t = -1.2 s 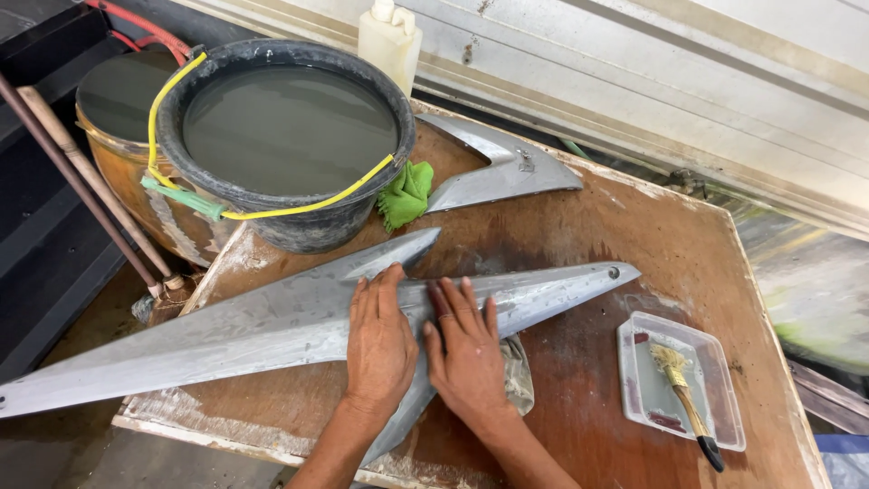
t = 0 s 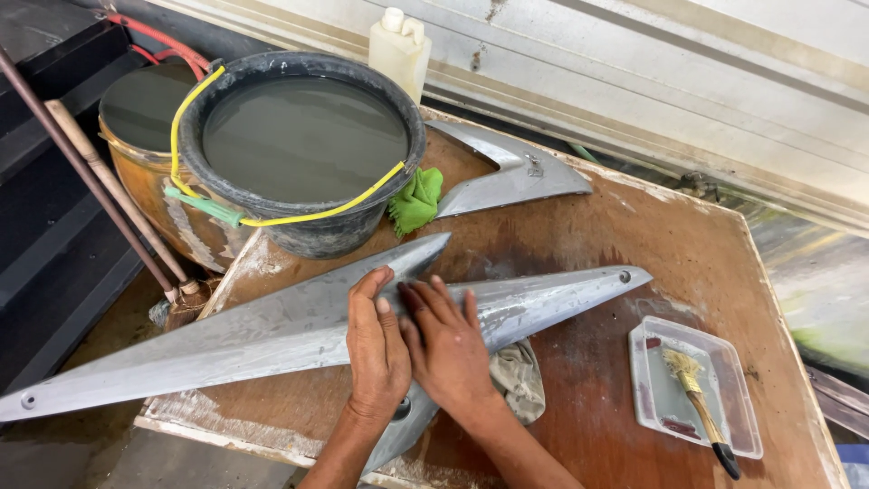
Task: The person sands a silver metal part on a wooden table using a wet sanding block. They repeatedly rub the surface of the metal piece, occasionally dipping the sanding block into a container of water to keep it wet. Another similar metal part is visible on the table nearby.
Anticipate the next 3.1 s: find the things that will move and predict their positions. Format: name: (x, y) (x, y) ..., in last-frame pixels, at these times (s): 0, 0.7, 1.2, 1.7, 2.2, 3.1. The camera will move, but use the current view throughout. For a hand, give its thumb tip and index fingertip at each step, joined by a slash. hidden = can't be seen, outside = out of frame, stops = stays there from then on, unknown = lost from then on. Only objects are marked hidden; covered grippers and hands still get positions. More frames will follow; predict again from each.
dark red sanding block: (411, 296) (434, 290) (471, 290) (468, 297) (480, 295) (518, 294)
left hand: (385, 303)/(385, 271) (410, 319)/(410, 277) (437, 318)/(427, 287) (443, 325)/(439, 286) stops
right hand: (405, 321)/(404, 289) (429, 310)/(430, 288) (460, 309)/(462, 288) (457, 327)/(466, 284) (467, 321)/(473, 309) (505, 317)/(512, 297)

